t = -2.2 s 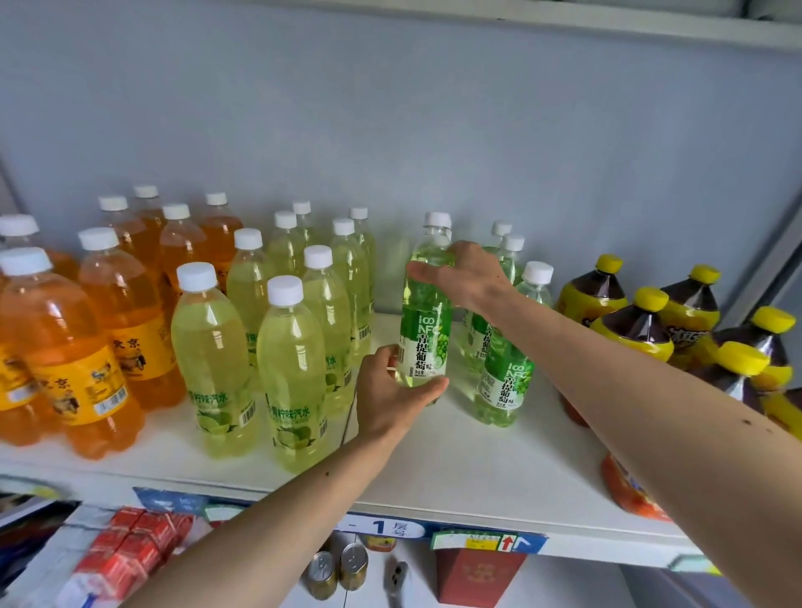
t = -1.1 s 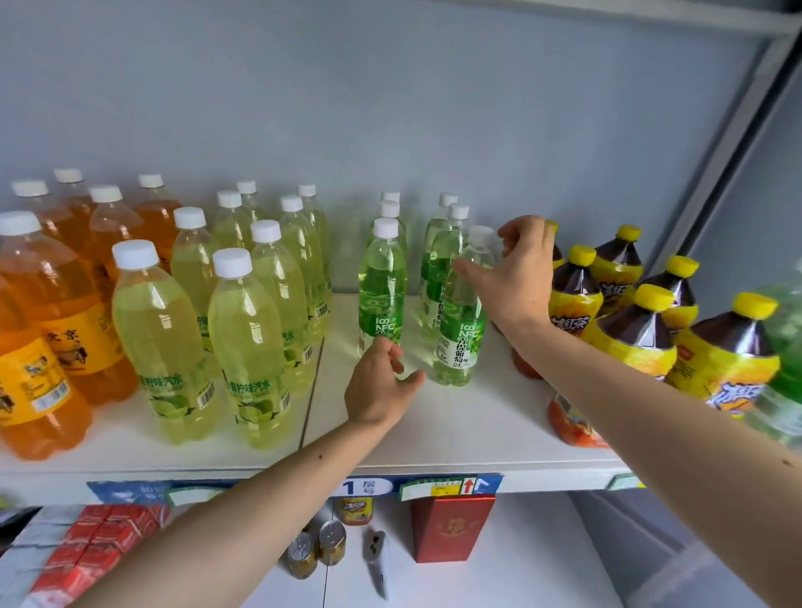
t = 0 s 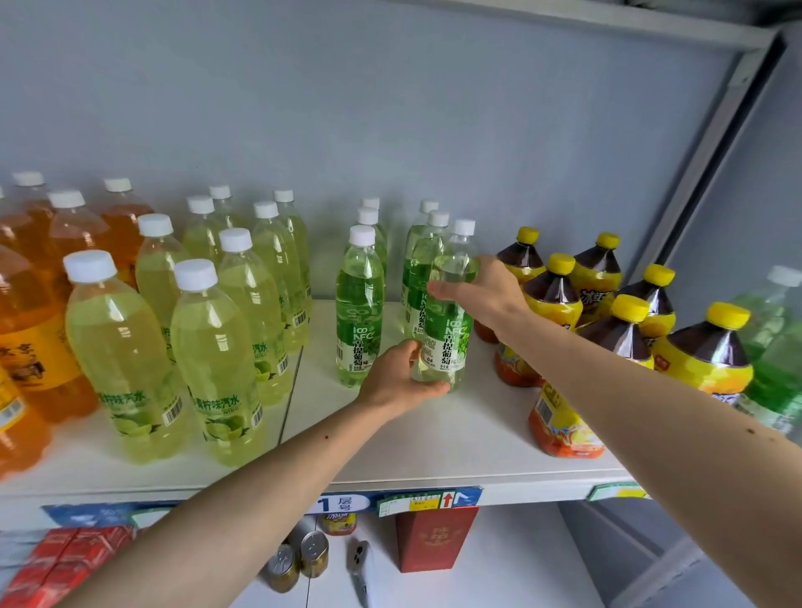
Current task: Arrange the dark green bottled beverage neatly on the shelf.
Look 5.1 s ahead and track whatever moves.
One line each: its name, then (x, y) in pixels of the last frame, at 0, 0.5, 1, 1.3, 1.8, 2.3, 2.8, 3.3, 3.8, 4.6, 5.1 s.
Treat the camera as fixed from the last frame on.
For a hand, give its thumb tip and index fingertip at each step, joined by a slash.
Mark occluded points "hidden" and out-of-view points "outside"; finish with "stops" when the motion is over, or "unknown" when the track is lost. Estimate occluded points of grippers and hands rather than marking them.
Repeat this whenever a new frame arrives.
green-label grape drink bottle: (373, 233) (373, 233) (373, 233) (368, 233) (359, 234) (354, 171) (366, 219) (360, 253) (362, 242) stops
green-label grape drink bottle: (425, 267) (425, 267) (425, 267) (425, 267) (425, 267) (425, 267) (425, 267) (425, 267) (425, 267) (428, 227) (427, 183)
left hand: (453, 387)/(430, 353) (425, 382)/(411, 349) (369, 227)/(361, 199) (329, 203)/(324, 177) (327, 209)/(328, 183) (351, 150)/(348, 136) (330, 189)/(332, 159) (322, 210)/(323, 184) (354, 196)/(355, 172) (406, 200)/(407, 171) (436, 176)/(423, 158)
right hand: (423, 284)/(463, 272) (427, 300)/(473, 274) (385, 161)/(419, 148) (348, 219)/(382, 216) (351, 211)/(381, 213) (357, 85)/(369, 102) (354, 172)/(380, 182) (349, 228)/(376, 227) (401, 184)/(421, 180) (425, 189)/(457, 191) (433, 115)/(453, 134)

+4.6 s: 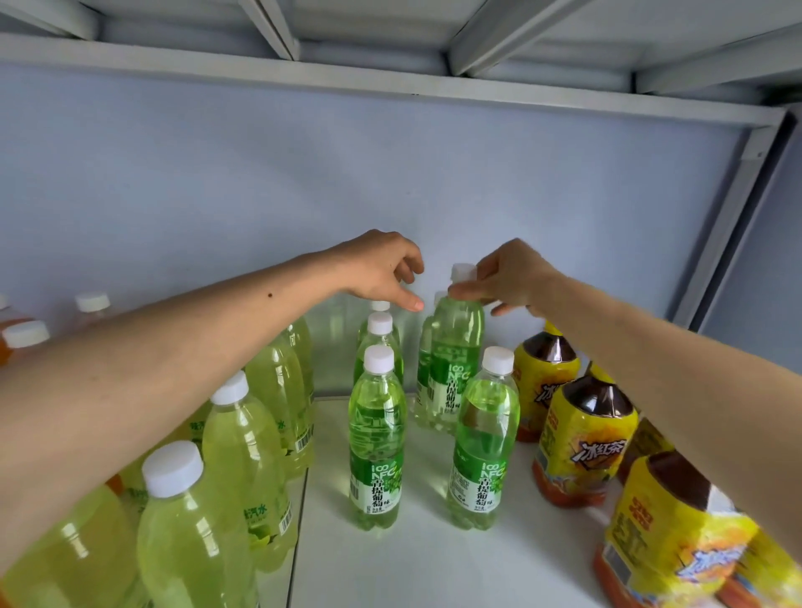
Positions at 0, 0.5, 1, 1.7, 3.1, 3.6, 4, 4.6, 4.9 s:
green-label grape drink bottle: (455, 345) (452, 298) (460, 354) (452, 379) stops
green-label grape drink bottle: (429, 357) (429, 357) (429, 357) (429, 357) (425, 260) (436, 274) (433, 334) (432, 343) (432, 343)
left hand: (424, 309)/(422, 272) (459, 283)/(440, 260) (409, 290)/(404, 257) (407, 296)/(402, 264) (425, 276)/(415, 232) (418, 271)/(411, 230) (391, 278)/(385, 245) (384, 282)/(377, 249) (355, 283)/(348, 253)
right hand: (445, 294)/(480, 293) (451, 218)/(471, 233) (453, 303)/(474, 309) (444, 332)/(466, 328) (426, 192)/(435, 197) (432, 217)/(448, 218) (433, 301)/(448, 298) (411, 277)/(426, 267) (362, 313)/(396, 303)

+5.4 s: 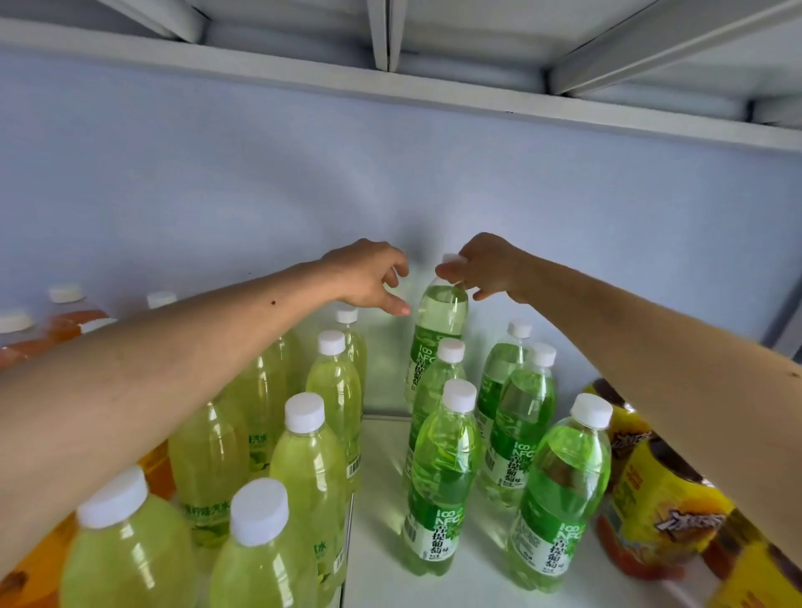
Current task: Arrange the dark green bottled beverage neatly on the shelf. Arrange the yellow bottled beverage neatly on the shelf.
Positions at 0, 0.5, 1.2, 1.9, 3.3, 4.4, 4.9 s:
green-label grape drink bottle: (437, 326) (429, 285) (436, 342) (435, 355) hidden (465, 392) (465, 392)
left hand: (412, 312)/(405, 274) (439, 272)/(423, 245) (417, 291)/(401, 269) (395, 335)/(393, 303) (702, 529)/(658, 444) outside/(730, 582) outside
right hand: (436, 272)/(452, 281) (441, 202)/(449, 215) (434, 304)/(445, 314) (444, 328)/(446, 323) (791, 422)/(744, 391) outside outside

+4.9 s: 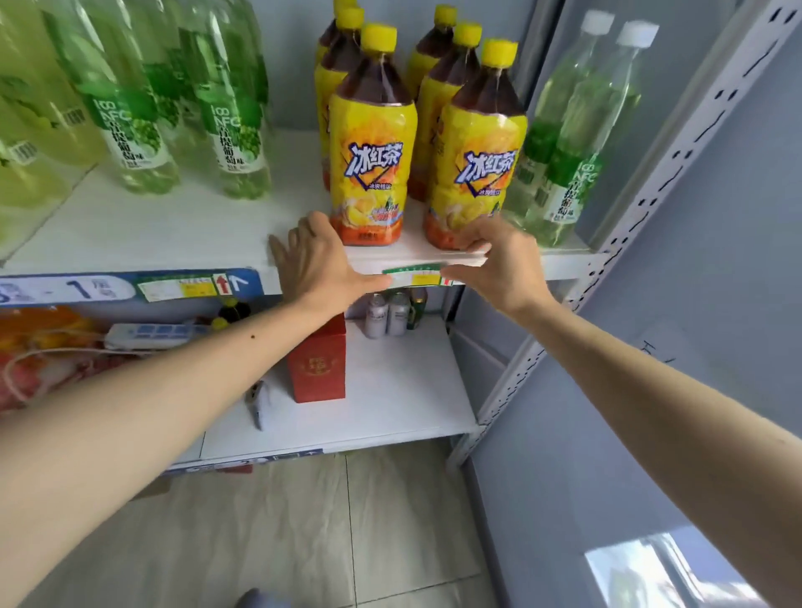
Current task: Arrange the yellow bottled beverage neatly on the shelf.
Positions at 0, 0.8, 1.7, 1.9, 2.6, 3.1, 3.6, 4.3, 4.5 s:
left hand: (387, 278)/(322, 230) (391, 270)/(322, 224) (358, 200)/(352, 162) (346, 195)/(349, 161) (364, 204)/(341, 165) (403, 228)/(372, 215) (476, 224)/(438, 185) (481, 205)/(444, 184) (473, 199)/(441, 180)
right hand: (444, 271)/(457, 247) (433, 255)/(446, 233) (332, 88)/(376, 89) (324, 68)/(367, 88) (333, 99)/(370, 81) (440, 68)/(495, 8) (456, 132)/(491, 110) (462, 106)/(498, 109) (463, 98)/(499, 103)

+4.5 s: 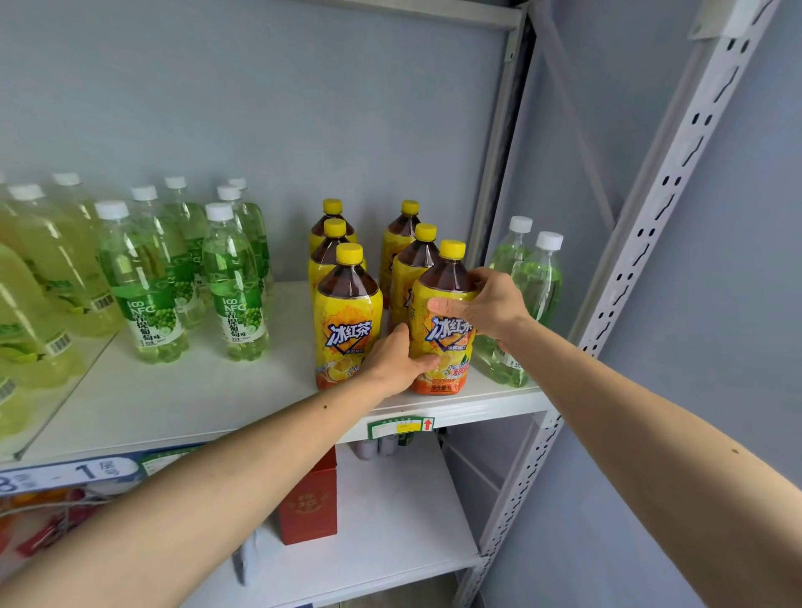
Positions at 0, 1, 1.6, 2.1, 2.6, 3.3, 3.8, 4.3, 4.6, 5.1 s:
yellow iced tea bottle: (326, 261) (326, 261) (329, 271) (326, 248) (331, 280) (332, 274) stops
yellow iced tea bottle: (323, 232) (323, 232) (323, 232) (323, 232) (323, 232) (320, 247) (313, 221) (312, 198) (321, 217) (323, 246)
left hand: (441, 357)/(415, 337) (312, 276)/(304, 261) (321, 252)/(313, 241) (316, 218)/(315, 216) (317, 232)/(305, 216) (303, 172)/(295, 160) (307, 183)/(297, 160) (312, 197)/(308, 179) (302, 199)/(297, 179) (298, 209)/(298, 188)
right hand: (422, 301)/(454, 284) (317, 210)/(350, 202) (320, 229)/(344, 230) (313, 195)/(332, 199) (320, 247)/(342, 233) (319, 230)/(337, 225) (312, 188)/(329, 189) (307, 155)/(321, 155) (313, 179)/(330, 181) (319, 216)/(339, 210)

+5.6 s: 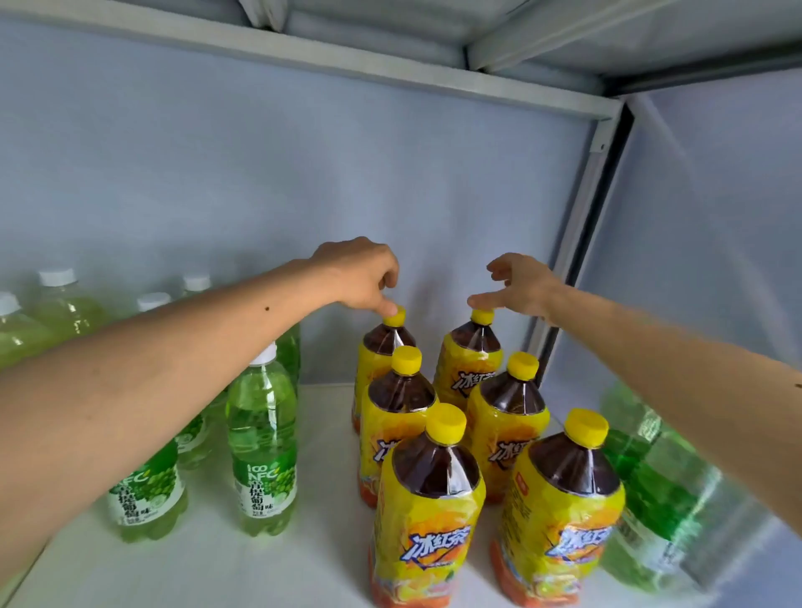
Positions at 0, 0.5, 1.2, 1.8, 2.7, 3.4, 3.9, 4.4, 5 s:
yellow iced tea bottle: (469, 361) (475, 363) (495, 312) (469, 360) (467, 367) stops
yellow iced tea bottle: (505, 420) (505, 420) (505, 420) (505, 420) (506, 424) (509, 365) (504, 403) (500, 412) (525, 450)
left hand: (399, 313)/(393, 285) (449, 319)/(439, 285) (487, 311)/(474, 282) (448, 317)/(446, 274) (478, 340)/(477, 302) (503, 361)/(489, 321) (470, 371)/(476, 336) (486, 369)/(485, 335) (577, 394)/(569, 322)
right hand: (466, 302)/(487, 270) (463, 322)/(482, 323) (488, 254)/(496, 256) (465, 321)/(481, 317) (511, 395)/(507, 376) (515, 303)/(518, 294) (502, 362)/(506, 348) (500, 370)/(510, 360) (618, 346)/(626, 321)

